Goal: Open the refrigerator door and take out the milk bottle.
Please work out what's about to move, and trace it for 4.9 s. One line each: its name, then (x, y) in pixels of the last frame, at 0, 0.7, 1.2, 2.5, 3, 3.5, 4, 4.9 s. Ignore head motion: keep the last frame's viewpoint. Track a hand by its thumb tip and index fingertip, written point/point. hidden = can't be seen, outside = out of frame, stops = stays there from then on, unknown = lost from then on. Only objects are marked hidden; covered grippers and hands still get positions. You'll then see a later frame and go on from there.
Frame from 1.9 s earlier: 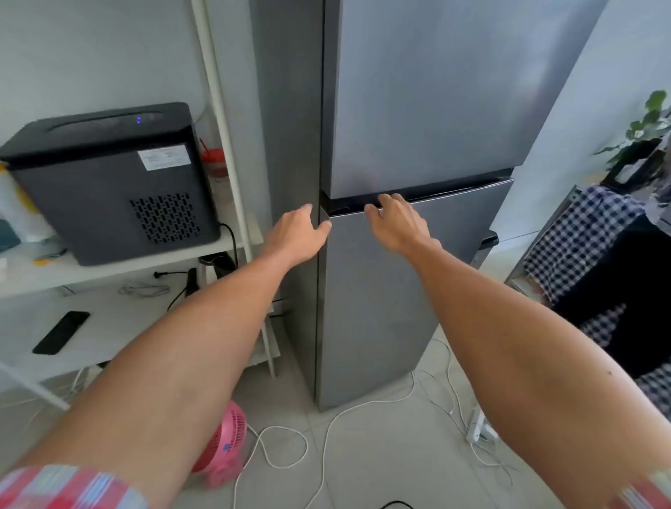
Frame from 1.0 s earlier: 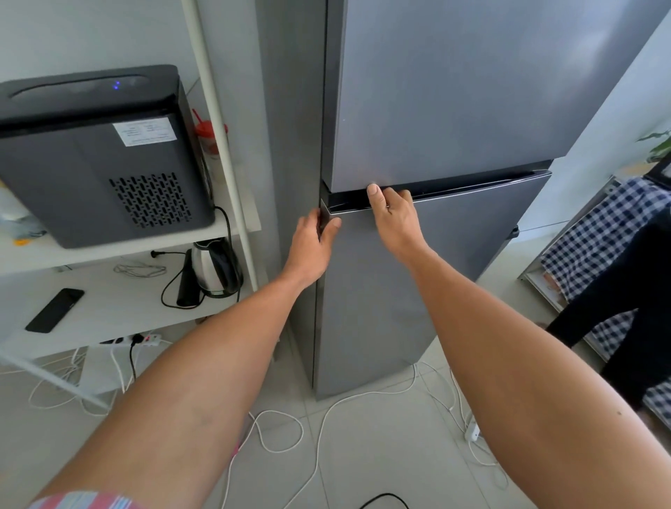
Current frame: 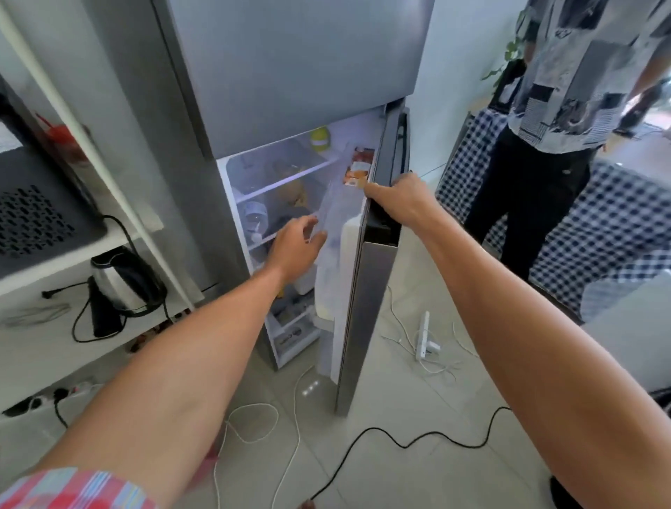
grey lower refrigerator door: (372, 262) (441, 244) (448, 240) (444, 231) (449, 244) (402, 269) (339, 270) (325, 238)
white plastic milk bottle: hidden (478, 287) (478, 287) (456, 286) (425, 277) (341, 275) (226, 270) (203, 238)
blue bottle cap: hidden (496, 252) (496, 252) (445, 259) (422, 231) (341, 212) (202, 203) (172, 171)
left hand: (325, 232)/(317, 223) (466, 252)/(454, 241) (475, 249)/(466, 231) (428, 254)/(436, 277) (384, 235)/(400, 262) (310, 213)/(319, 241) (197, 209)/(203, 243) (159, 194)/(166, 225)
right hand: (366, 186)/(389, 204) (546, 185)/(546, 199) (564, 180)/(564, 193) (560, 181)/(564, 193) (552, 185)/(554, 199) (451, 209)/(465, 227) (299, 224)/(324, 223) (249, 205)/(248, 168)

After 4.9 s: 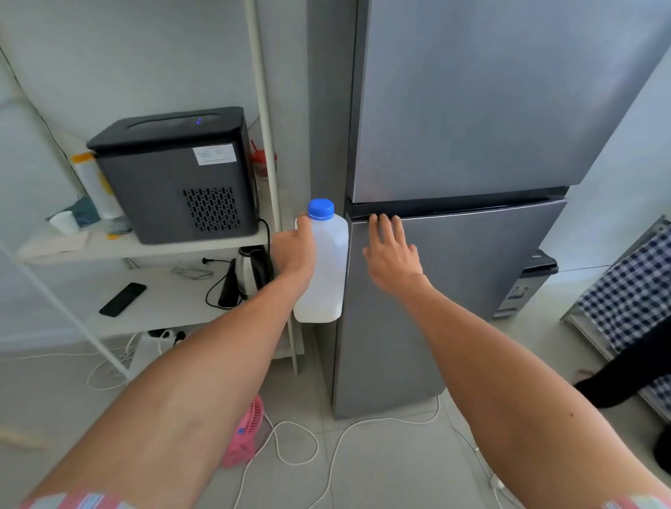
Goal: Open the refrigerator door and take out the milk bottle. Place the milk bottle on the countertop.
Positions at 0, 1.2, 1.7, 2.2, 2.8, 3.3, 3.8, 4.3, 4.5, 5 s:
white plastic milk bottle: (322, 264) (347, 275) (498, 378) outside hidden hidden hidden hidden hidden hidden
blue bottle cap: (321, 208) (360, 213) (546, 298) hidden hidden hidden hidden hidden hidden hidden
left hand: (305, 220)/(300, 245) (341, 219)/(327, 249) (517, 300)/(490, 333) unknown
right hand: (369, 248)/(380, 217) (380, 284)/(357, 297) (535, 396)/(495, 398) outside unknown

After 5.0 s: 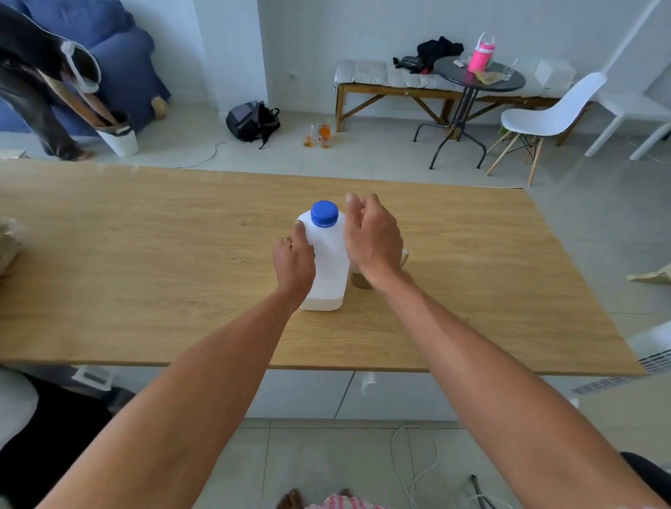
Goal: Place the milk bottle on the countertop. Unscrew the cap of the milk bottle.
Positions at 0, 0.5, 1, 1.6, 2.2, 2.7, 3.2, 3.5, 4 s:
blue bottle cap: (324, 213) hidden hidden (324, 212) (324, 210) (382, 230) (366, 304) stops
left hand: (301, 227)/(298, 257) (297, 243)/(303, 255) (294, 241)/(299, 256) (293, 243)/(301, 258) (295, 244)/(303, 259) stops
right hand: (353, 194)/(353, 217) (316, 202)/(331, 217) (311, 208)/(325, 215) (312, 215)/(313, 190) (314, 216)/(333, 212) (372, 233)/(380, 224) (358, 311)/(368, 293) (364, 304)/(375, 289) (404, 251)/(397, 254)

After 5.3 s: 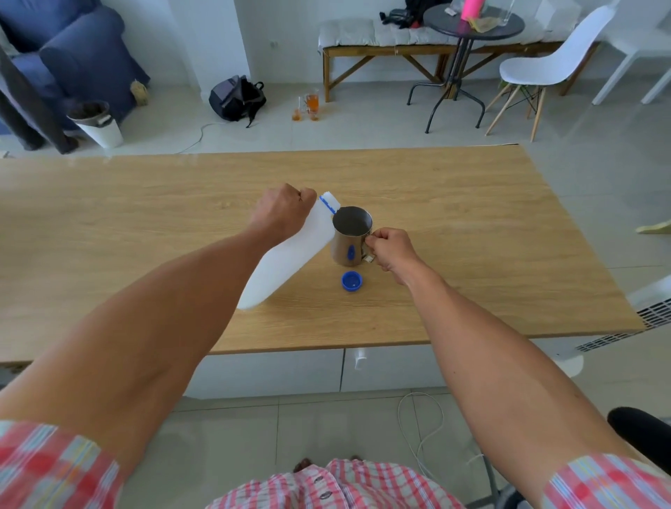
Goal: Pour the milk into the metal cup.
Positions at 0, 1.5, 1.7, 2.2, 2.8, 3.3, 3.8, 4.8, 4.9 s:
white plastic milk bottle: (285, 252) (286, 248) (285, 247) (279, 243) stops
left hand: (302, 192)/(290, 215) (319, 199)/(307, 218) (320, 198)/(308, 217) (323, 196)/(310, 214) stops

